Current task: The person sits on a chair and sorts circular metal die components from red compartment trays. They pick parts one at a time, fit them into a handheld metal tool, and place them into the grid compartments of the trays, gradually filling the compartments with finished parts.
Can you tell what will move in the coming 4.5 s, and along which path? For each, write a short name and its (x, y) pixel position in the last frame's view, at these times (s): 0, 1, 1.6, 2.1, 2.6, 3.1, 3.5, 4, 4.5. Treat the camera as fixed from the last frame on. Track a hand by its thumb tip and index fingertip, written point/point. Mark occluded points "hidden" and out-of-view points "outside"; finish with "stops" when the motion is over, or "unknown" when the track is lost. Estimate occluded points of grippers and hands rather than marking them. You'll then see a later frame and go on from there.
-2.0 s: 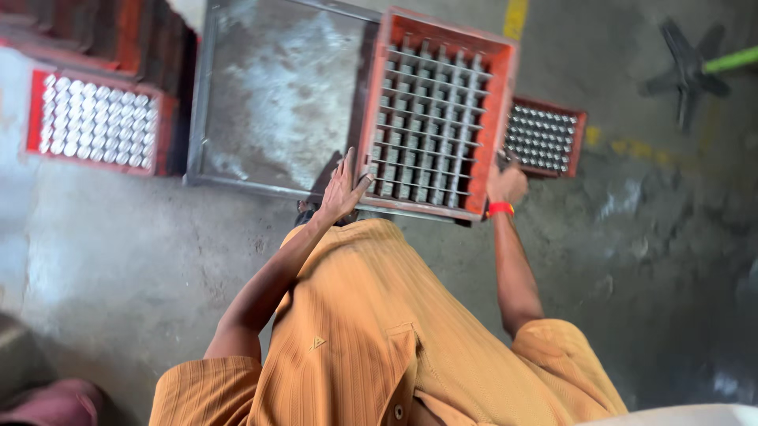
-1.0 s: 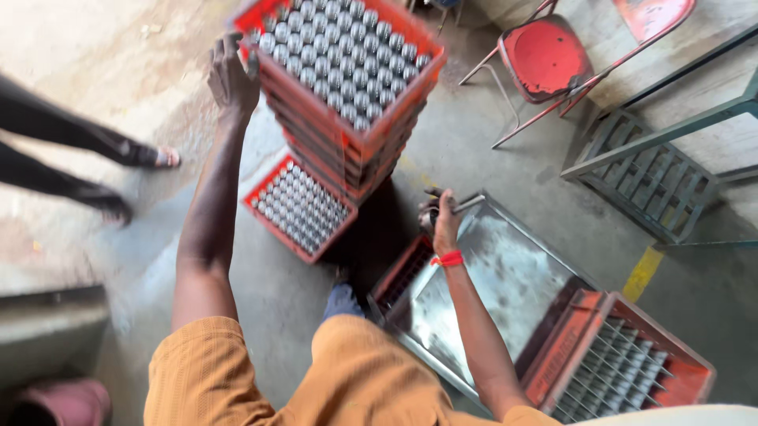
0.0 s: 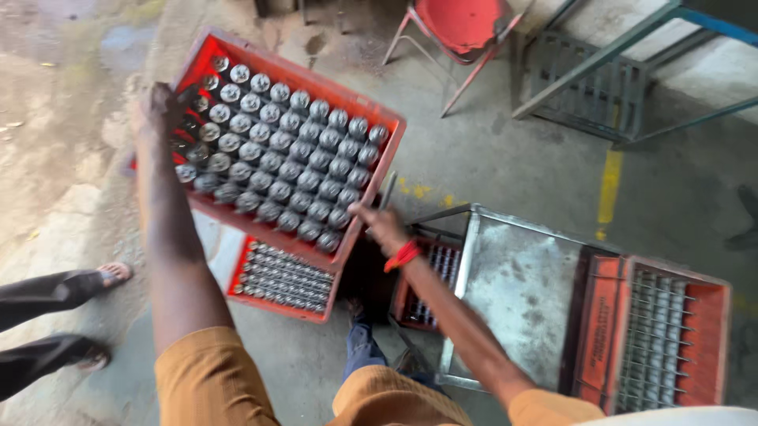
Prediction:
metal gauge tool with rod handle: (384, 204) (469, 390) outside (494, 399) outside (701, 345) (688, 343) (693, 344) (691, 338)
red tray full of metal parts: (275, 148) (376, 327) (489, 315) (509, 297) (511, 297) (511, 297) (508, 313) (518, 318) (530, 330)
mostly empty red grid tray: (663, 343) (663, 343) (663, 343) (663, 343) (663, 343) (637, 326) (636, 330) (646, 336) (649, 337)
left hand: (213, 79)/(182, 94) (315, 270)/(307, 268) (524, 259)/(499, 239) (556, 247)/(540, 221) (460, 302)/(447, 285) (440, 338)/(418, 325) (455, 337)/(442, 327) (460, 339)/(443, 329) (470, 337)/(451, 326)
right hand: (351, 207)/(361, 220) (449, 391)/(450, 392) (475, 406)/(470, 411) (485, 374)/(478, 378) outside (679, 337)/(695, 316) (670, 346)/(676, 316) (674, 342)/(676, 318) (671, 334)/(676, 315)

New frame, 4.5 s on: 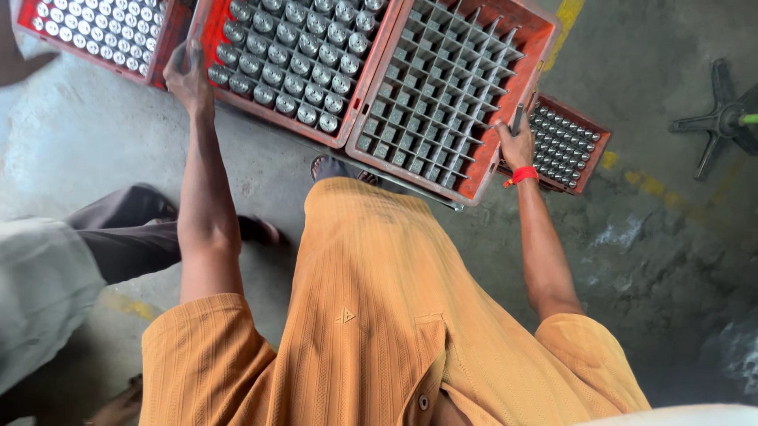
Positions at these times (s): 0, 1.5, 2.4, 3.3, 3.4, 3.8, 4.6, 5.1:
metal gauge tool with rod handle: (516, 123) (457, 169) (419, 160) (426, 142) (428, 142) (430, 156) (436, 161) (432, 166)
red tray full of metal parts: (293, 50) (299, 35) stops
cylindrical steel part: (328, 123) (328, 123) (333, 132) (382, 139) (394, 146) (407, 165) (367, 150) (367, 150)
cylindrical steel part: (334, 104) (334, 104) (334, 104) (334, 104) (334, 104) (334, 104) (333, 111) (350, 103)
left hand: (193, 25)/(189, 25) (324, 115)/(322, 103) (332, 134)/(346, 133) (383, 158)/(380, 143) (391, 164)/(389, 153) (407, 189)/(397, 170) (331, 125)/(324, 105) (377, 123)/(371, 124)
right hand: (494, 115)/(511, 97) (464, 150)/(448, 151) (424, 143)/(412, 144) (420, 124)/(422, 119) (424, 122)/(427, 118) (421, 140)/(422, 133) (438, 140)/(424, 148) (429, 148)/(425, 144)

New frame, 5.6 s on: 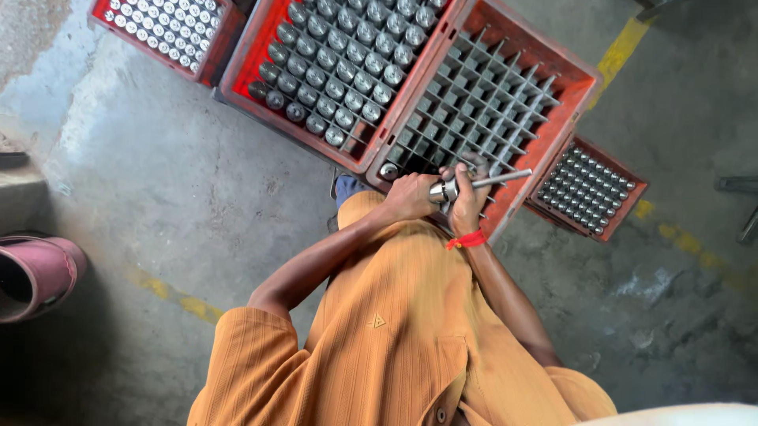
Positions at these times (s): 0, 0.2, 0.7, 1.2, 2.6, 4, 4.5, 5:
metal gauge tool with rod handle: (464, 186) (465, 186) (480, 199) (452, 193) (492, 194) (463, 183) (487, 204) (485, 217)
cylindrical steel part: (437, 192) (438, 198) (407, 183) stops
cylindrical steel part: (371, 112) (371, 112) (371, 112) (373, 111) (421, 189) hidden hidden (427, 193)
cylindrical steel part: (383, 93) (383, 93) (383, 93) (383, 93) (383, 93) (431, 187) (439, 204) (440, 201)
left hand: (435, 206)/(435, 191) (443, 216)/(435, 195) (387, 168)/(402, 168) (370, 128)/(367, 105) (405, 198)/(420, 192) (424, 200)/(424, 185) (416, 208)/(433, 193) (378, 102)/(378, 95)
right hand: (460, 166)/(464, 158) (458, 169)/(458, 165) (481, 180)/(481, 177) (457, 178)/(447, 179) (491, 175)/(492, 170) (462, 163)/(467, 158) (488, 187)/(491, 181) (484, 200)/(487, 195)

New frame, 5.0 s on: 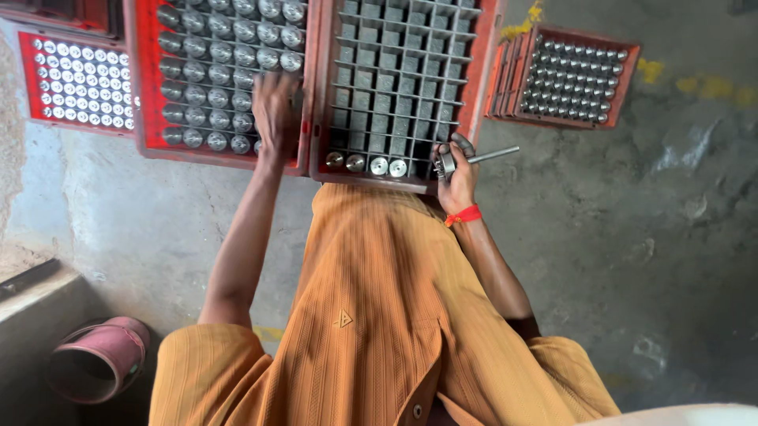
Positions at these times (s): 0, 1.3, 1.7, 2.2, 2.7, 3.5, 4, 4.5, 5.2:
metal gauge tool with rod handle: (459, 161) (455, 158) (495, 150) (471, 159) (447, 162) (426, 154) (500, 157) (485, 170) (440, 169)
cylindrical steel part: (290, 62) (427, 173) (414, 170) (419, 173) stops
cylindrical steel part: (291, 37) hidden hidden hidden (292, 39) (400, 166) (436, 171) (442, 174) (442, 174)
cylindrical steel part: (294, 11) (294, 11) (294, 11) (294, 11) (294, 11) hidden hidden hidden (269, 21)
left hand: (301, 92)/(298, 85) (434, 192)/(423, 176) (408, 178)/(408, 159) (324, 91)/(321, 82) (306, 45)/(288, 22) (405, 183)/(399, 165) (423, 187)/(431, 163) (324, 85)/(327, 82) (282, 43)/(287, 23)
right hand: (452, 144)/(453, 137) (436, 144)/(438, 138) (485, 134)/(486, 124) (466, 142)/(466, 134) (440, 145)/(441, 138) (415, 132)/(415, 126) (497, 138)/(499, 128) (481, 150)/(484, 143) (432, 152)/(433, 144)

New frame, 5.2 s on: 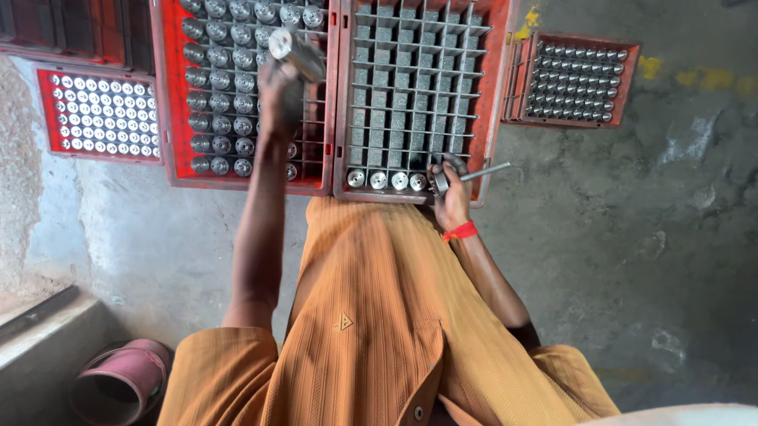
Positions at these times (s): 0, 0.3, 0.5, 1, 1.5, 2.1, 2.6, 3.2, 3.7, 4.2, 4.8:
metal gauge tool with rod handle: (455, 179) (436, 155) (434, 159) (462, 152) (448, 165) (442, 168) (441, 168) (465, 162) (446, 162) (443, 173) (441, 170)
cylindrical steel part: (291, 52) (389, 158) (409, 175) (366, 164) (356, 157) stops
cylindrical steel part: (289, 172) (289, 172) (289, 172) (289, 172) (293, 151) (297, 128) (419, 180) (376, 159) stops
cylindrical steel part: (290, 150) (290, 150) (290, 150) (290, 150) (290, 150) (290, 150) (290, 150) (290, 150) (280, 147) (268, 143) (422, 184)
left hand: (302, 71)/(305, 51) (398, 164)/(391, 155) (412, 185)/(408, 168) (369, 183)/(362, 155) (304, 162)/(287, 148) (333, 127)/(325, 129) (423, 195)/(417, 178) (360, 180)/(375, 158) (298, 167)/(283, 158) (300, 151)/(295, 131) (428, 200)/(417, 182)
right hand: (446, 163)/(446, 155) (425, 137)/(426, 128) (425, 140)/(425, 132) (452, 135)/(451, 128) (438, 149)/(437, 144) (430, 153)/(429, 145) (429, 148)/(428, 142) (456, 147)/(456, 140) (437, 147)/(436, 141) (433, 159)/(433, 150) (427, 153)/(426, 147)

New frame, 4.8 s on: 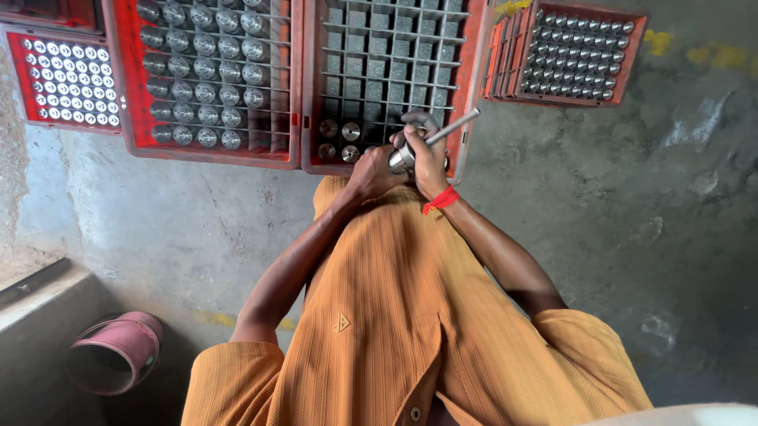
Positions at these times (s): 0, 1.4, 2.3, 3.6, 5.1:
metal gauge tool with rod handle: (420, 144) (426, 143) (475, 131) (414, 126) (443, 147)
cylindrical steel part: (400, 160) (373, 132) stops
cylindrical steel part: (252, 98) (273, 84) (390, 142) hidden (402, 132)
cylindrical steel part: (252, 75) (252, 75) (252, 75) (367, 132) (423, 134)
cylindrical steel part: (230, 95) (230, 95) (230, 95) (230, 95) (229, 75)
left hand: (408, 177)/(398, 158) (302, 92)/(305, 95) (383, 158)/(396, 133) (374, 144)/(369, 129) (251, 75)/(223, 60)
right hand: (406, 127)/(405, 120) (415, 130)/(415, 121) (466, 111)/(468, 105) (403, 107)/(404, 99) (434, 130)/(435, 123)

